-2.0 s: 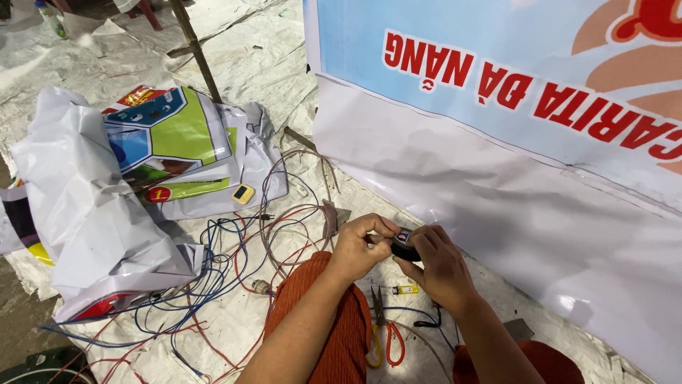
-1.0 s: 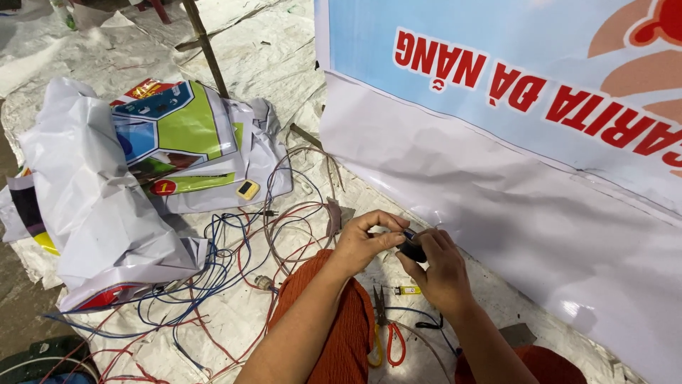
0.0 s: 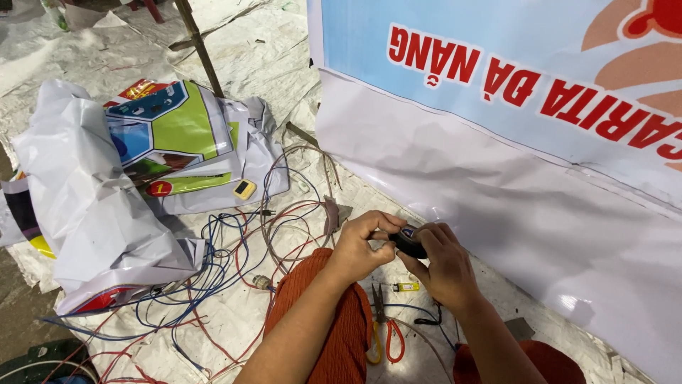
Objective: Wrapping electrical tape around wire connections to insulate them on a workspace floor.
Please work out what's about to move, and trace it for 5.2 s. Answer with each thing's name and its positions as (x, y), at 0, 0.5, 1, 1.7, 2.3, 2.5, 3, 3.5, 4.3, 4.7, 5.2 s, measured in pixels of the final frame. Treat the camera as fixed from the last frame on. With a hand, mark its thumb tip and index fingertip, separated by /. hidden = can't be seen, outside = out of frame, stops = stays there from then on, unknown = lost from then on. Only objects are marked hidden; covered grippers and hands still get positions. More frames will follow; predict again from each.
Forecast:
black electrical tape roll: (409, 242) (410, 241) (411, 242) (411, 234) (402, 235) (399, 243) (394, 245) (396, 249) stops
left hand: (394, 244)/(396, 230) (389, 237)/(399, 229) (391, 237)/(399, 230) (400, 237)/(396, 212) (398, 258)/(406, 205) (405, 279)/(410, 208) (409, 277)/(413, 217) (410, 274)/(412, 225) (401, 266)/(414, 224) (410, 273)/(414, 226) (414, 272)/(414, 224)
right hand: (401, 248)/(413, 246) (404, 247)/(417, 245) (406, 248)/(417, 247) (405, 249)/(415, 236) (403, 262)/(415, 222) (402, 267)/(412, 222) (416, 248)/(410, 234) (415, 248)/(414, 240) (415, 261)/(415, 240) (422, 251)/(417, 237) (418, 251)/(416, 241)

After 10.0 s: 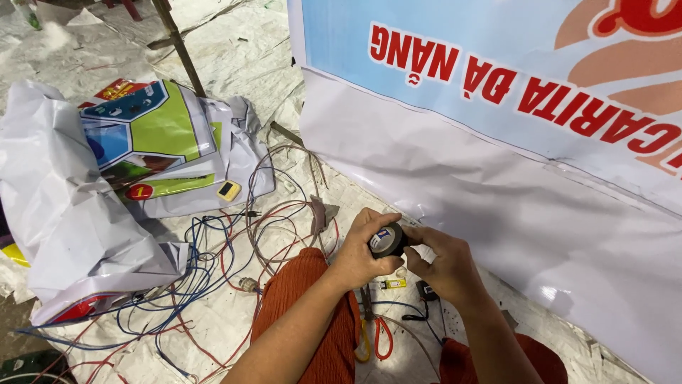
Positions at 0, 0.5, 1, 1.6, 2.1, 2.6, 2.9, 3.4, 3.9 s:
black electrical tape roll: (387, 241) (387, 238) (386, 221) (379, 227) (370, 241) (350, 287) (352, 283) (340, 283) (340, 283)
long beige cable: (257, 243) (257, 243) (257, 243) (257, 243) (257, 243) (257, 243) (257, 243) (480, 356) (589, 353)
left hand: (405, 265)/(399, 217) (405, 264)/(401, 216) (395, 255)/(391, 200) (377, 235)/(379, 203) (363, 222)/(375, 217) (365, 297)/(361, 281) (354, 296)/(360, 278) (400, 306)/(406, 301) (475, 364)/(476, 365)
right hand: (404, 248)/(403, 233) (403, 247)/(405, 233) (410, 240)/(411, 206) (383, 255)/(382, 234) (424, 267)/(437, 229) outside outside outside outside

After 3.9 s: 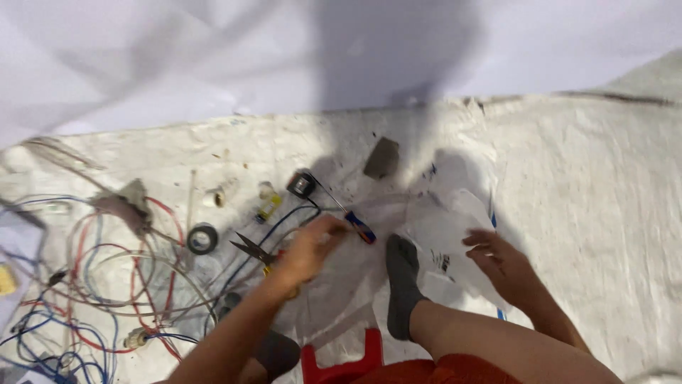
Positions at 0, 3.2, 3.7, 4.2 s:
long beige cable: (368, 205) (202, 245) (229, 249) (18, 286)
left hand: (343, 236)/(348, 233) (128, 252)/(118, 257) outside (29, 322)/(20, 320)

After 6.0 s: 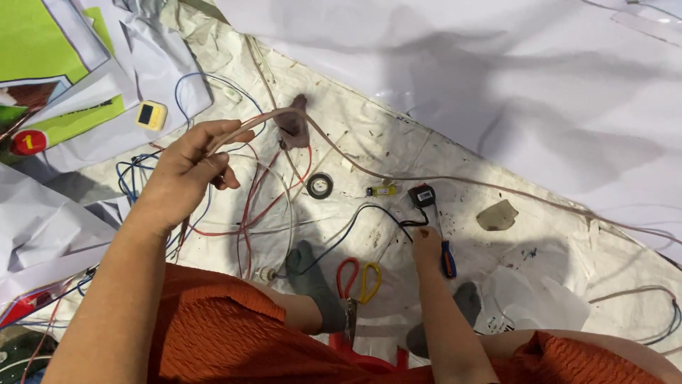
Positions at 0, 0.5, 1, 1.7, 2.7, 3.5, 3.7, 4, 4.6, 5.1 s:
black electrical tape roll: (320, 186) (320, 186) (320, 186) (320, 186) (326, 185) (363, 167) (366, 191) (346, 169) (352, 182) (344, 187)
long beige cable: (332, 146) (324, 147) (333, 148) (463, 166) stops
blue wire: (373, 206) (362, 214) (346, 206) (359, 205) (318, 235) (356, 236) stops
left hand: (221, 159)/(236, 124) (240, 162)/(242, 121) (243, 164)/(258, 116) (271, 261)/(276, 242) (255, 272)/(257, 258) (353, 221)/(360, 128) (381, 221)/(387, 149) (357, 184)/(355, 125) (352, 149)/(362, 149) (359, 175)/(365, 157)
right hand: (412, 230)/(418, 226) (390, 237)/(388, 227) (379, 243)/(379, 233) (399, 258)/(404, 253) (344, 205)/(338, 197) (391, 167)/(371, 186) (394, 174)/(382, 214) (394, 185)/(376, 179) (352, 200)/(364, 185) (358, 210)/(366, 194)

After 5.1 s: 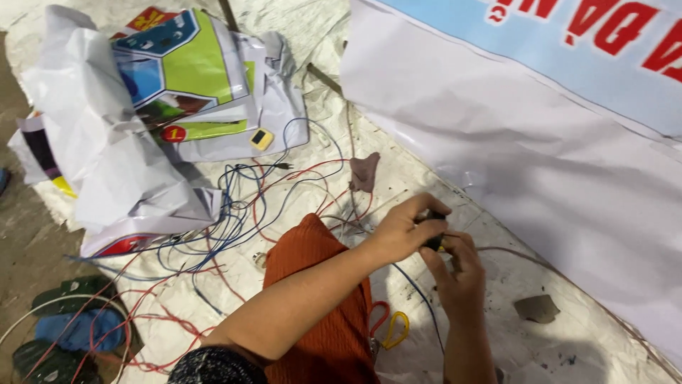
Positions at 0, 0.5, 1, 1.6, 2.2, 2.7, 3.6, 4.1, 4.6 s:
black electrical tape roll: (432, 229) (437, 238) (440, 248) (429, 241) (423, 241) (424, 241) (424, 244) (425, 246) (422, 249)
left hand: (440, 226)/(445, 214) (449, 236)/(446, 220) (442, 231)/(441, 231) (431, 226)/(441, 227) (430, 226)/(443, 230) (429, 225)/(445, 231) (428, 224)/(441, 232) (432, 227)/(436, 230) (434, 229)/(437, 239)
right hand: (426, 255)/(435, 245) (446, 253)/(454, 243) (446, 254)/(451, 248) (443, 253)/(448, 243) (436, 249)/(437, 242) (443, 248)/(439, 244) (440, 252)/(439, 244) (442, 254)/(440, 256) (438, 259)/(441, 255)

